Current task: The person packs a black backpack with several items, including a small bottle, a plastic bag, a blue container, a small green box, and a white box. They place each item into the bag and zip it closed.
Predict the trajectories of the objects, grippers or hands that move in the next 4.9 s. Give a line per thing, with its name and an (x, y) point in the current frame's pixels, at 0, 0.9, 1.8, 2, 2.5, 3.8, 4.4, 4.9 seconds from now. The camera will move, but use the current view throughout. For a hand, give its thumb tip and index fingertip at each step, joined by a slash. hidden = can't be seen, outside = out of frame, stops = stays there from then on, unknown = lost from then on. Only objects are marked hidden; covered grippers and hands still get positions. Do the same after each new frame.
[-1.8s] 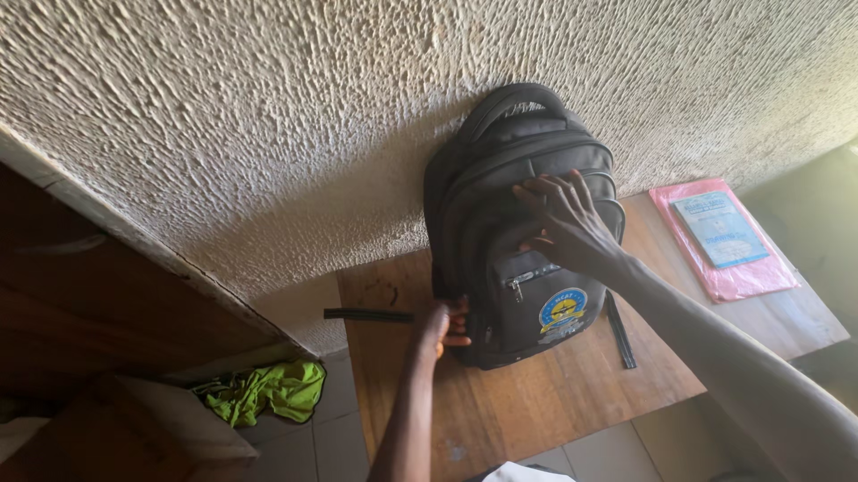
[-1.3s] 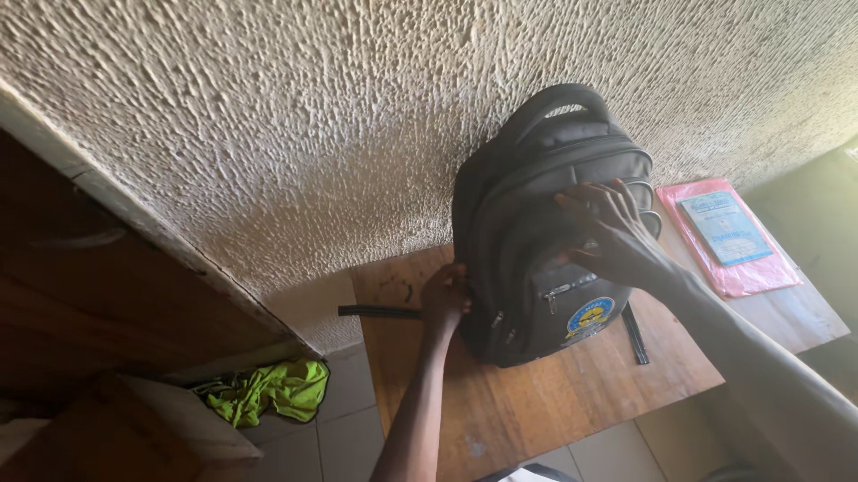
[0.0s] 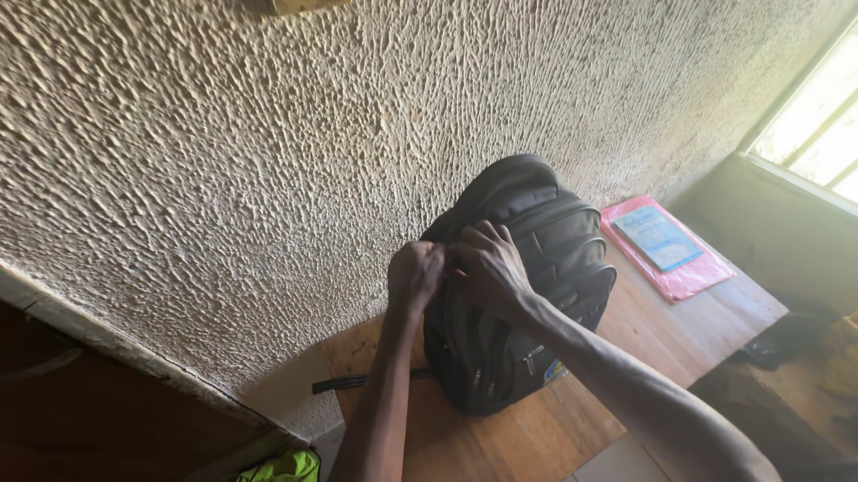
black backpack: (516, 288) (518, 282) (500, 281) (528, 261) (538, 270) (540, 247) (517, 292) (558, 254)
left hand: (441, 242)/(438, 265) (482, 296)/(469, 271) (483, 296)/(471, 283) (492, 300)/(476, 278) (570, 394)/(575, 374) (562, 337)/(528, 286) (482, 372)/(469, 350) (528, 351)/(513, 320)
right hand: (449, 278)/(450, 257) (581, 196)/(574, 200) (568, 286)/(556, 290) (601, 240)/(591, 242) (511, 198)/(493, 204) (587, 204)/(569, 201) (638, 313)/(616, 306) (667, 248)/(646, 242)

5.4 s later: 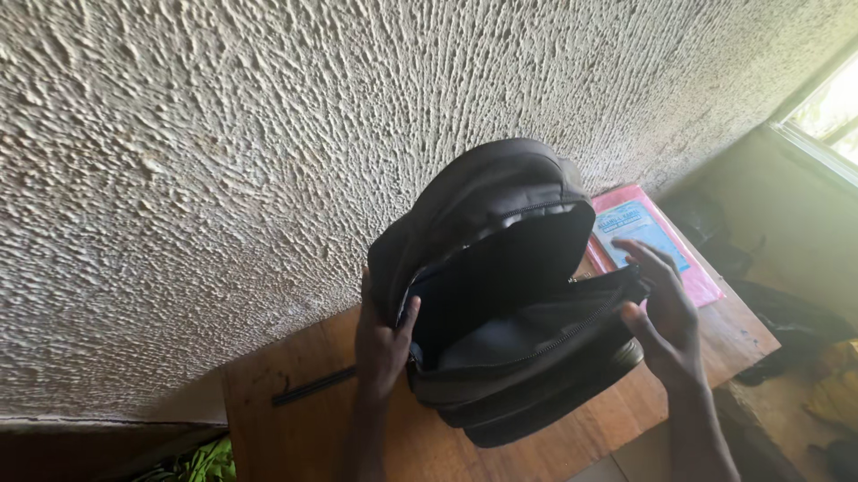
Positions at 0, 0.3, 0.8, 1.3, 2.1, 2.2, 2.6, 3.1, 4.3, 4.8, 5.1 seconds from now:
black backpack: (499, 292) (504, 289) (499, 281) (464, 262) (485, 277) (489, 280) (513, 312) (501, 266) (459, 287) (452, 303) (452, 278)
left hand: (419, 299)/(371, 265) (427, 309)/(364, 276) (401, 302)/(386, 297) (379, 294)/(370, 293) (400, 350)/(357, 314) (408, 353)/(362, 316) (434, 345)/(400, 306) (411, 303)/(406, 288) (379, 314)/(324, 281) (364, 279)/(345, 261) (357, 256)/(341, 257)
right hand: (622, 306)/(625, 241) (668, 356)/(675, 288) (596, 367)/(610, 332) (569, 351)/(582, 313) (574, 382)/(609, 336) (579, 388)/(616, 342) (590, 410)/(609, 380) (579, 391)/(607, 357) (599, 326)/(619, 285) (585, 338)/(599, 293) (578, 350)/(605, 298)

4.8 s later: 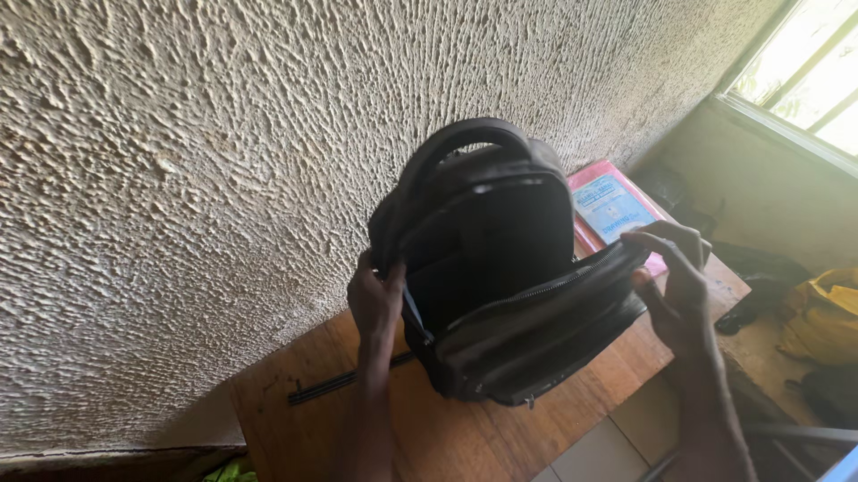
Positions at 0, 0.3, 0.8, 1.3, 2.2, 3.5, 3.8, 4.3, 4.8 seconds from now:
black backpack: (493, 265) (478, 253) (492, 258) (484, 250) (454, 276) (466, 252) stops
left hand: (402, 259)/(378, 247) (389, 241)/(370, 247) (402, 264)/(349, 255) (391, 326)/(367, 306) (400, 348)/(370, 320) (313, 458)/(241, 436) outside outside outside
right hand: (624, 270)/(628, 231) (614, 288)/(633, 236) (575, 316)/(594, 251) (563, 285)/(589, 244) (517, 309)/(530, 258) (362, 452)/(331, 378) outside/(258, 452) outside/(202, 464) outside/(162, 446)

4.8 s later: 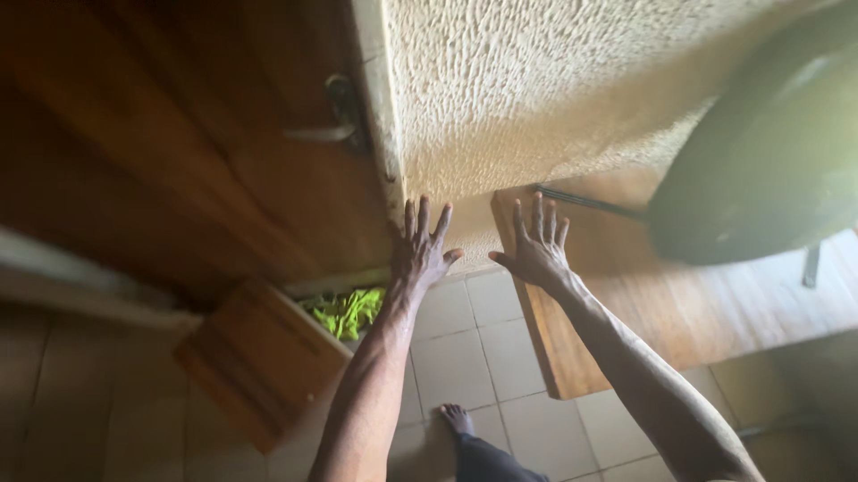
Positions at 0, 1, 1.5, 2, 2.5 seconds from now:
left hand: (464, 252)/(449, 202) (448, 401)/(474, 344) outside/(277, 438) (91, 439)/(126, 417) (154, 450)/(190, 423)
right hand: (489, 256)/(519, 200) (434, 424)/(513, 418) outside (86, 465)/outside (158, 462)/(200, 469)

